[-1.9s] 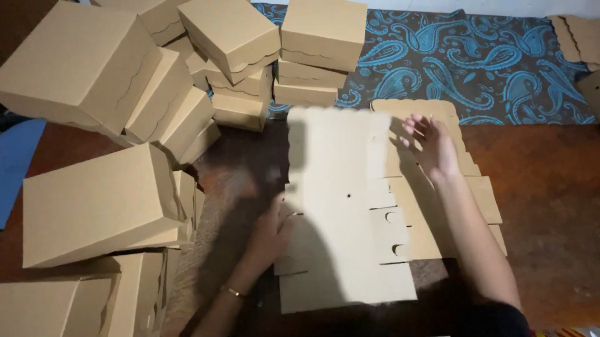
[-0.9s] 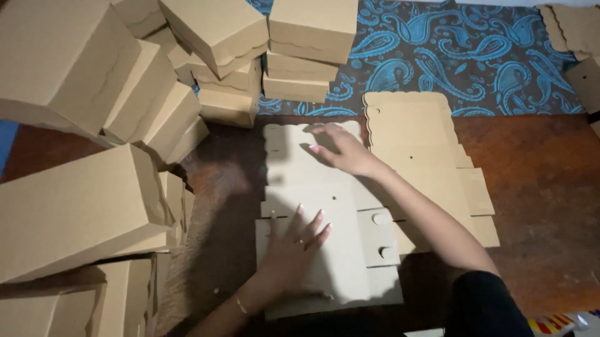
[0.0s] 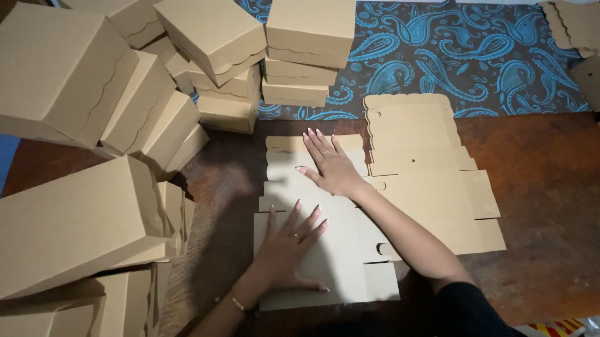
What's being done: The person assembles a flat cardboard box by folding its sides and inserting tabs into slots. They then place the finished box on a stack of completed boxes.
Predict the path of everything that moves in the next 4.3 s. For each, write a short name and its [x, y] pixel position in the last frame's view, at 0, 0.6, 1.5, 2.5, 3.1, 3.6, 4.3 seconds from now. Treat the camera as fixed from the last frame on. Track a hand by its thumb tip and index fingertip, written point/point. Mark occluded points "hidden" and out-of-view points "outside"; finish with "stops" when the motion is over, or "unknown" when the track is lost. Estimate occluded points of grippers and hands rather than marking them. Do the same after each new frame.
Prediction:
die-cut cardboard box blank with white inside: [321, 217] [320, 213] [312, 218] [312, 208] stops
left hand: [326, 292]/[326, 222] [324, 287]/[321, 223] [331, 307]/[343, 258] [336, 289]/[340, 280] [324, 274]/[333, 246] [329, 284]/[328, 240] [284, 287]/[287, 241]
right hand: [300, 169]/[305, 136] [336, 140]/[336, 130] [307, 224]/[300, 166] [346, 193]/[351, 169] [354, 261]/[354, 246] [333, 275]/[329, 233] [345, 275]/[351, 274]

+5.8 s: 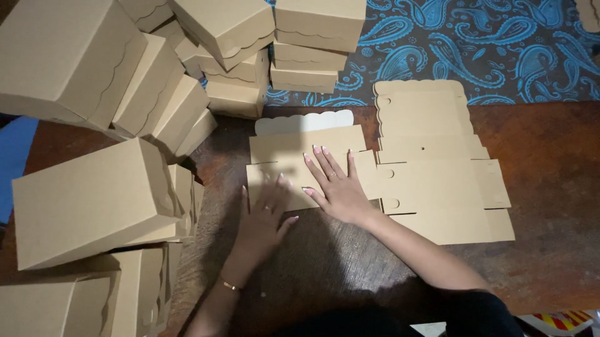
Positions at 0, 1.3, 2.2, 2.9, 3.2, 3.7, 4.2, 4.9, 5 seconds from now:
die-cut cardboard box blank with white inside: [307, 168] [307, 165] [306, 166] [306, 166] [306, 166] [307, 166] [307, 165] [316, 197] [317, 203]
left hand: [294, 213]/[285, 184] [296, 217]/[293, 186] [295, 218]/[292, 186] [295, 217]/[283, 183] [286, 210]/[249, 175] [285, 207]/[253, 168] [272, 202]/[259, 168] [219, 202]/[251, 192] [226, 194]/[249, 183]

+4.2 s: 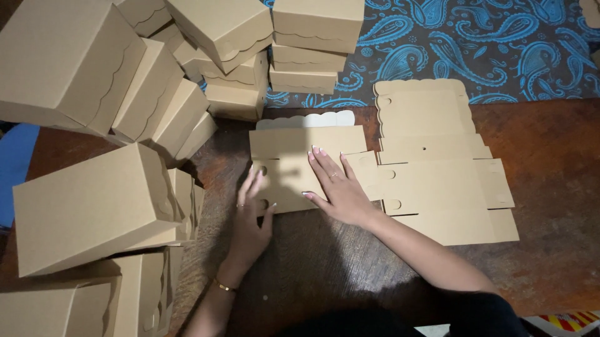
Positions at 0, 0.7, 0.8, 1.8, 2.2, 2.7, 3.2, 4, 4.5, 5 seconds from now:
die-cut cardboard box blank with white inside: [307, 167] [318, 199] [318, 205] [316, 212] stops
left hand: [273, 205]/[260, 170] [220, 205]/[252, 194] [227, 197]/[250, 186] [282, 212]/[279, 180] [288, 212]/[292, 187] [291, 210]/[284, 180] [291, 210]/[284, 180] [292, 211]/[284, 180] [295, 214]/[285, 181] [295, 215]/[285, 181]
right hand: [305, 195]/[309, 157] [397, 115]/[390, 118] [384, 122]/[383, 124] [339, 170]/[329, 151] [321, 188]/[320, 161] [320, 186]/[319, 162] [320, 187]/[318, 161] [320, 186]/[318, 158] stops

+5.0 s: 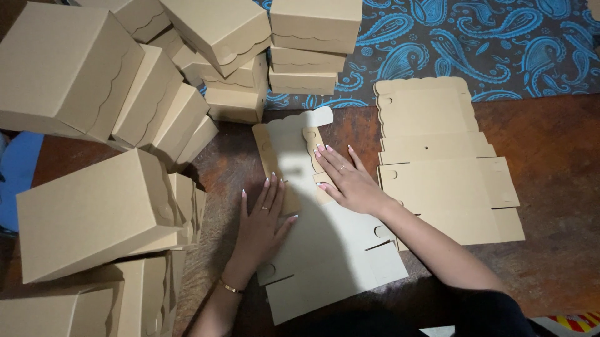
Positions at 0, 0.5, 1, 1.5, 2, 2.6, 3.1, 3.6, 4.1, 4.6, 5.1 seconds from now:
die-cut cardboard box blank with white inside: [317, 213] [317, 214] [317, 214] [317, 213] [317, 213] [320, 223] [323, 225] [321, 222] [315, 223] [316, 216] [316, 206]
left hand: [295, 216]/[285, 182] [296, 216]/[285, 182] [296, 216]/[284, 182] [296, 216]/[285, 182] [296, 215]/[284, 183] [299, 224]/[296, 190] [274, 216]/[262, 189] [288, 259]/[251, 213] [276, 258]/[250, 228] [255, 248]/[282, 224] [327, 269]/[309, 226]
right hand: [320, 187]/[316, 157] [320, 187]/[316, 157] [320, 187]/[316, 157] [321, 187]/[316, 157] [318, 188]/[315, 158] [329, 161]/[353, 125] [321, 175]/[327, 138] [376, 208]/[387, 169] [391, 246]/[408, 243] [370, 271]/[357, 236] [349, 273]/[337, 242]

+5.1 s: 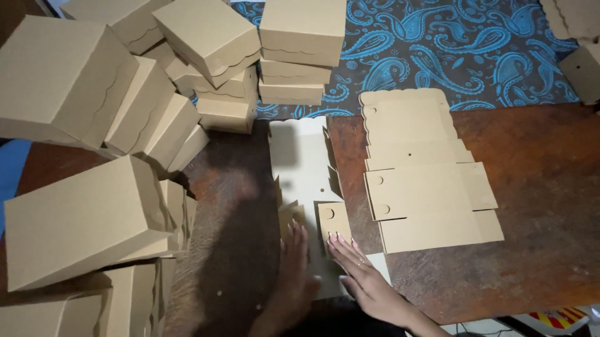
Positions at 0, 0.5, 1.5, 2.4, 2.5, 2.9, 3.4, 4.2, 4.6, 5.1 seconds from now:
die-cut cardboard box blank with white inside: [307, 211] [313, 208] [311, 205] [316, 211] [316, 210] [311, 213] [307, 214] [318, 211] [320, 210] [315, 213]
left hand: [320, 272]/[301, 231] [335, 272]/[310, 233] [323, 274]/[312, 236] [307, 120]/[307, 109] [304, 117]/[308, 106] [318, 119]/[307, 112] [307, 116]/[303, 115] [327, 124]/[324, 105] [333, 133]/[332, 111] [334, 136]/[330, 112]
right hand: [341, 275]/[329, 245] [372, 271]/[376, 260] [324, 281]/[327, 236] [334, 145]/[335, 131] [333, 145]/[332, 127] [328, 150]/[323, 131] [337, 147]/[335, 145] [353, 121]/[353, 122] [344, 125]/[343, 124] [340, 126]/[340, 125]

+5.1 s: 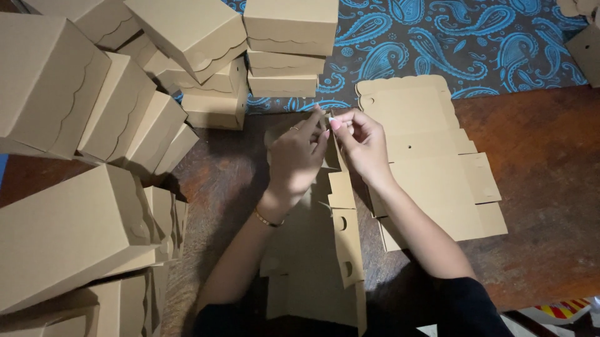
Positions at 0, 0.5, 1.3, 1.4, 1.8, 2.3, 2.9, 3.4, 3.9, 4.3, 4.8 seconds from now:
die-cut cardboard box blank with white inside: [309, 215] [310, 217] [321, 221] [324, 224] [337, 184] [342, 185] [347, 191] [344, 196] [344, 197] stops
left hand: [327, 133]/[322, 107] [326, 138]/[317, 88] [362, 164]/[351, 112] [365, 165]/[354, 110] [296, 114]/[273, 73] [311, 120]/[284, 97] [324, 129]/[323, 126] [335, 137]/[329, 131] [333, 142]/[332, 131] [347, 146]/[341, 134] [348, 144]/[331, 123]
right hand: [333, 122]/[333, 121] [342, 122]/[334, 103] [352, 123]/[338, 110] [356, 116]/[344, 102] [392, 93]/[383, 85] [389, 96]/[393, 92] [343, 124]/[339, 134] [350, 130]/[351, 146] [359, 131]/[350, 143] [363, 139]/[352, 147] [362, 131]/[360, 133]

